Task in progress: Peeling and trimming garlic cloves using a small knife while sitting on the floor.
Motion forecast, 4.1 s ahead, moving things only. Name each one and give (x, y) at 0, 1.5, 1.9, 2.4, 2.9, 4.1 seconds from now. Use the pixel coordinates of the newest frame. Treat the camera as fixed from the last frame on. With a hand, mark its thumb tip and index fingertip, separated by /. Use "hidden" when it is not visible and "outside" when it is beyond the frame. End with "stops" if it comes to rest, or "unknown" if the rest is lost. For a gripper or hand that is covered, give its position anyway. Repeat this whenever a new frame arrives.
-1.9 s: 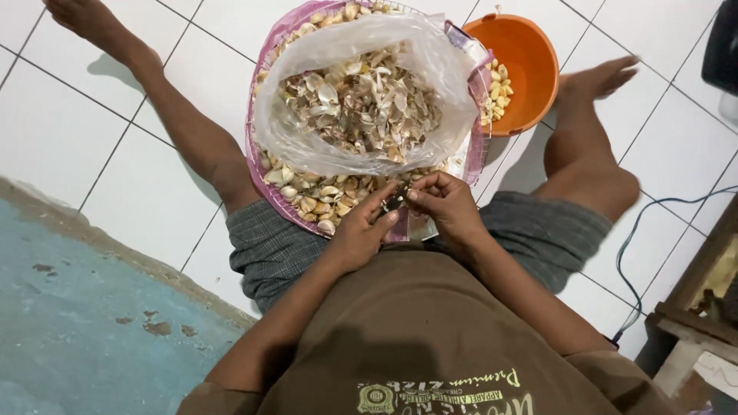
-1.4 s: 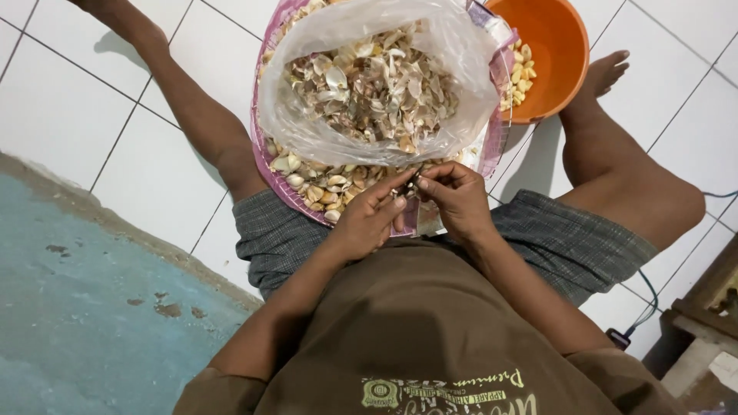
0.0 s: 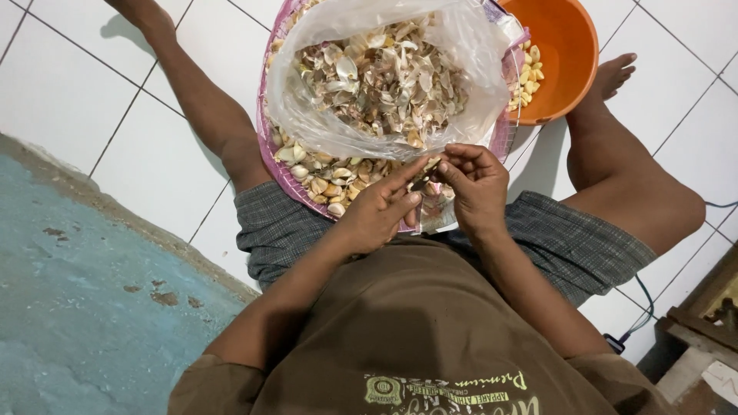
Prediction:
small dark knife: (420, 178) (419, 180) (397, 167) (408, 175) (396, 183) (428, 192)
slim garlic clove: (434, 163) (432, 166) (431, 162) (560, 46) hidden hidden
left hand: (416, 196)/(428, 160) (416, 196)/(430, 162) (397, 175)/(406, 140) (410, 195)/(413, 153) (402, 203)/(403, 166) (426, 206)/(440, 163)
right hand: (445, 165)/(454, 148) (434, 171)/(437, 160) (439, 167)/(440, 155) (580, 80)/(603, 50) (430, 204)/(433, 180) (433, 196)/(451, 179)

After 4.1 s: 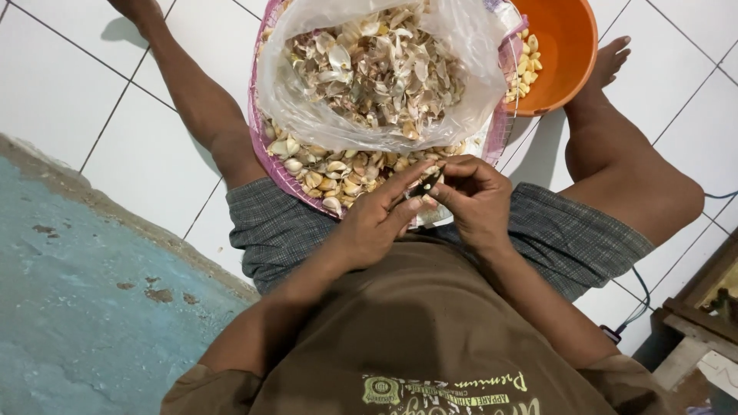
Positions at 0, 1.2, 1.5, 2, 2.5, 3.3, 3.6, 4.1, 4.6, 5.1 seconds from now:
small dark knife: (422, 187) (420, 178) (420, 178) (416, 160) (420, 169) (391, 127) (416, 167) (417, 164) (414, 155) (407, 164)
plump garlic clove: (434, 172) (436, 167) (435, 166) (426, 162) (430, 177) (427, 161) (433, 147) (434, 154) (424, 159) (427, 155)
left hand: (420, 201)/(433, 157) (416, 196)/(419, 155) (418, 193)/(421, 154) (410, 179)/(414, 153) (415, 186)/(417, 159) (386, 136)/(344, 92) (420, 183)/(419, 140) (418, 178)/(425, 144) (407, 176)/(415, 146) (413, 180)/(413, 139)
right hand: (427, 190)/(445, 173) (428, 171)/(437, 156) (428, 175)/(438, 164) (426, 173)/(431, 156) (438, 181)/(433, 168) (433, 170)/(438, 142) (438, 164)/(444, 140) (438, 169)/(441, 145) (433, 167)/(436, 138) (428, 169)/(435, 136)

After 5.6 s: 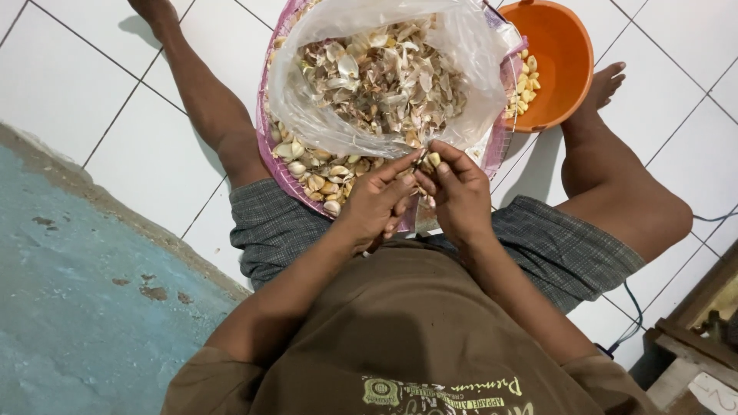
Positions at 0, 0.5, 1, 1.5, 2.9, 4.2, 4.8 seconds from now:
small dark knife: (415, 166) (413, 170) (417, 177) (414, 173) (415, 158) (387, 139) (417, 188)
left hand: (410, 176)/(417, 148) (414, 183)/(418, 147) (411, 185)/(423, 157) (410, 187)/(416, 160) (409, 171)/(417, 142) (392, 157)/(389, 119) (422, 203)/(426, 161)
right hand: (440, 166)/(434, 145) (431, 174)/(432, 154) (428, 175)/(438, 160) (419, 179)/(431, 157) (436, 172)/(434, 162) (396, 183)/(404, 170) (459, 158)/(443, 145)

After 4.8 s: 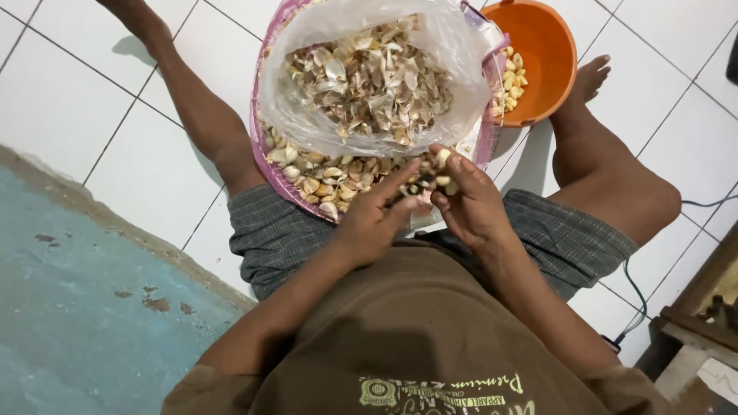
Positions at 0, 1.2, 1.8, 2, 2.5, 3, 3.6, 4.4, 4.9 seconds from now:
small dark knife: (411, 189) (428, 141) (407, 150) (430, 153) (421, 145) (426, 158) (397, 150) (401, 157) (403, 155)
small cluster of garlic cloves: (442, 167) (437, 148) (436, 145) (437, 141) (428, 149) (434, 162) (430, 151) (424, 158) (420, 154)
left hand: (415, 204)/(419, 163) (418, 161)/(422, 138) (408, 141)/(383, 102) (424, 175)/(424, 135) (409, 167)/(416, 141) (424, 177)/(428, 147) (399, 166)/(393, 128) (404, 171)/(400, 131) (395, 166)/(399, 147)
right hand: (453, 159)/(437, 147) (454, 142)/(439, 132) (444, 155)/(441, 131) (448, 150)/(443, 129) (437, 160)/(433, 138) (443, 153)/(432, 141) (441, 157)/(434, 139) (433, 161)/(427, 146) (436, 160)/(431, 145)

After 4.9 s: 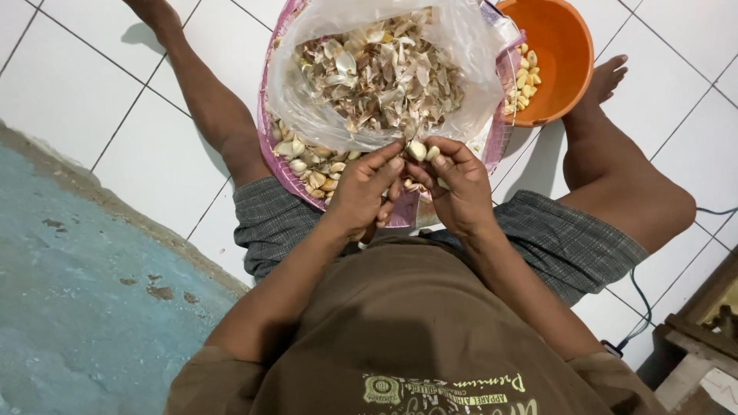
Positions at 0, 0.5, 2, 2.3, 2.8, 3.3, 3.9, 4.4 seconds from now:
small dark knife: (404, 152) (410, 159) (392, 97) (418, 147) (449, 168) (444, 160) (438, 156) (424, 139)
brown-skinned garlic clove: hidden hidden hidden (455, 159) (454, 153) (452, 157) (446, 168) (437, 160)
left hand: (395, 163)/(399, 143) (401, 169)/(408, 150) (392, 124)/(391, 81) (414, 164)/(416, 119) (442, 193)/(451, 143) (439, 184)/(446, 144) (431, 178)/(439, 146) (421, 158)/(422, 123)
right hand: (437, 157)/(432, 142) (432, 161)/(429, 146) (436, 175)/(443, 168) (459, 170)/(461, 146) (453, 162)/(458, 141) (450, 161)/(454, 140) (475, 155)/(454, 150) (445, 165)/(442, 142)

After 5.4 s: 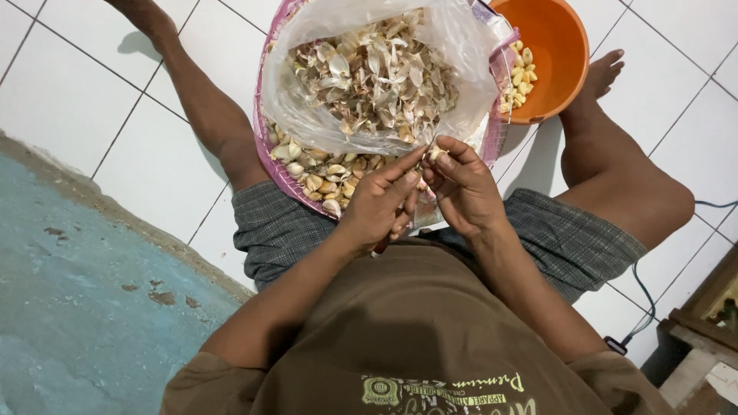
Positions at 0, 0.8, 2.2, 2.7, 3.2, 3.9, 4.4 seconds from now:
brown-skinned garlic clove: (436, 154) (433, 159) (430, 160) (430, 158) (424, 161) (422, 164) (418, 164)
left hand: (411, 174)/(423, 147) (406, 174)/(420, 152) (412, 176)/(420, 147) (415, 176)/(417, 141) (405, 169)/(412, 143) (404, 170)/(411, 151) (404, 171)/(408, 150)
right hand: (440, 158)/(441, 143) (439, 167)/(436, 148) (436, 163)/(436, 152) (437, 164)/(432, 148) (438, 160)/(430, 155) (426, 166)/(428, 155) (422, 172)/(419, 158)

